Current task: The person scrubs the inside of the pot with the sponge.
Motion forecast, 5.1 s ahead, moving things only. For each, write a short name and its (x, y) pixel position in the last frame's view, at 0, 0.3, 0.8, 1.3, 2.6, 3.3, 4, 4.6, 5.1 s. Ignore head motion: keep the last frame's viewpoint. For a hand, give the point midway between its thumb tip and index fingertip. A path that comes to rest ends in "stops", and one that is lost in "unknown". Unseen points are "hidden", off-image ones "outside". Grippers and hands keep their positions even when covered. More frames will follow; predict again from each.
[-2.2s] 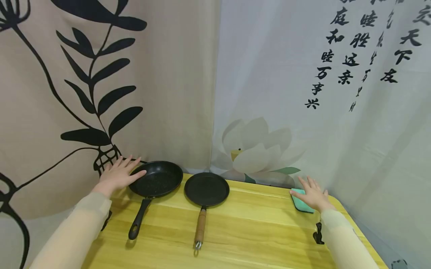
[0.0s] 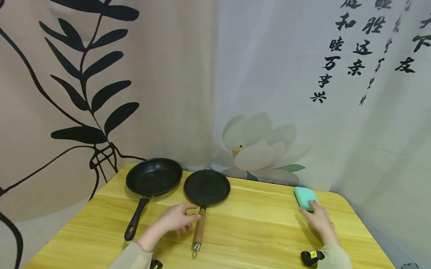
teal sponge: (306, 199) (306, 199) (307, 202) (307, 203) (299, 194) (292, 191) (289, 192) (285, 193) (276, 192)
small flat black pan with wooden handle: (207, 191) (207, 191) (207, 191) (207, 190) (207, 190) (208, 191) (218, 194) (228, 196) (228, 196)
left hand: (196, 211) (198, 213) (199, 217) (199, 218) (200, 218) (202, 219) (212, 222) (223, 225) (222, 226)
right hand: (300, 203) (301, 204) (304, 206) (304, 209) (298, 196) (291, 193) (288, 193) (284, 194) (275, 192)

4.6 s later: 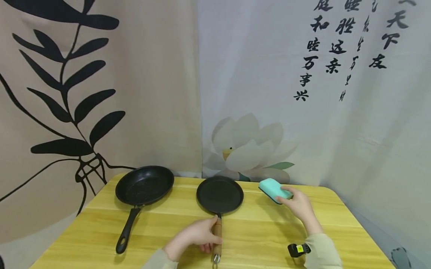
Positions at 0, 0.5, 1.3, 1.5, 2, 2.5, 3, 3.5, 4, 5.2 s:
teal sponge: (275, 191) (266, 191) (253, 190) (249, 191) (243, 195) (238, 198) (235, 202) (231, 203) (226, 203) (218, 201)
right hand: (275, 192) (265, 191) (252, 190) (249, 192) (243, 196) (238, 200) (234, 203) (231, 205) (226, 205) (216, 204)

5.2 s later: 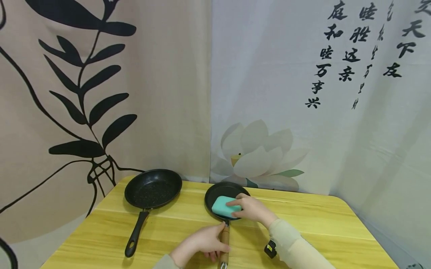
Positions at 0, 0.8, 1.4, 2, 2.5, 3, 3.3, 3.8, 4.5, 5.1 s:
teal sponge: (227, 207) (223, 204) (221, 201) (219, 198) (220, 195) (220, 194) (225, 192) (229, 191) (233, 191) (235, 195)
right hand: (225, 210) (220, 208) (218, 204) (217, 201) (217, 198) (218, 196) (222, 194) (226, 193) (231, 194) (232, 197)

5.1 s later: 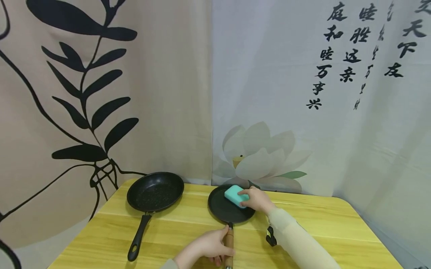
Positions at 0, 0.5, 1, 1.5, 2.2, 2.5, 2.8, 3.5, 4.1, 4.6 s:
teal sponge: (237, 197) (237, 199) (238, 202) (237, 204) (236, 207) (234, 208) (231, 208) (228, 208) (225, 206) (224, 202)
right hand: (235, 199) (235, 202) (235, 206) (235, 208) (234, 211) (231, 212) (228, 213) (225, 213) (222, 211) (221, 206)

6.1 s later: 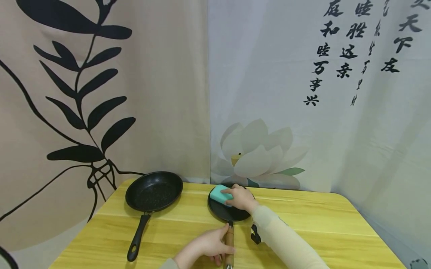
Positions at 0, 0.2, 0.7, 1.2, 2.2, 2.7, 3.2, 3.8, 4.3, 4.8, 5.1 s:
teal sponge: (222, 195) (223, 195) (223, 194) (225, 193) (235, 192) (236, 194) (237, 198) (236, 203) (235, 205) (231, 206) (228, 207)
right hand: (219, 197) (219, 197) (220, 196) (222, 195) (231, 194) (232, 196) (233, 200) (233, 206) (232, 208) (228, 210) (225, 211)

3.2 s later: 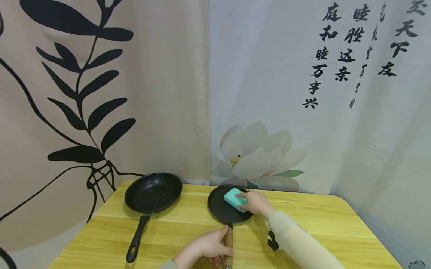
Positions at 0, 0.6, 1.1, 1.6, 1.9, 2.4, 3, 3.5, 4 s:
teal sponge: (236, 200) (236, 205) (235, 206) (230, 208) (227, 209) (224, 208) (222, 204) (222, 201) (222, 199)
right hand: (233, 202) (232, 207) (231, 210) (227, 211) (224, 212) (220, 212) (218, 208) (218, 204) (218, 202)

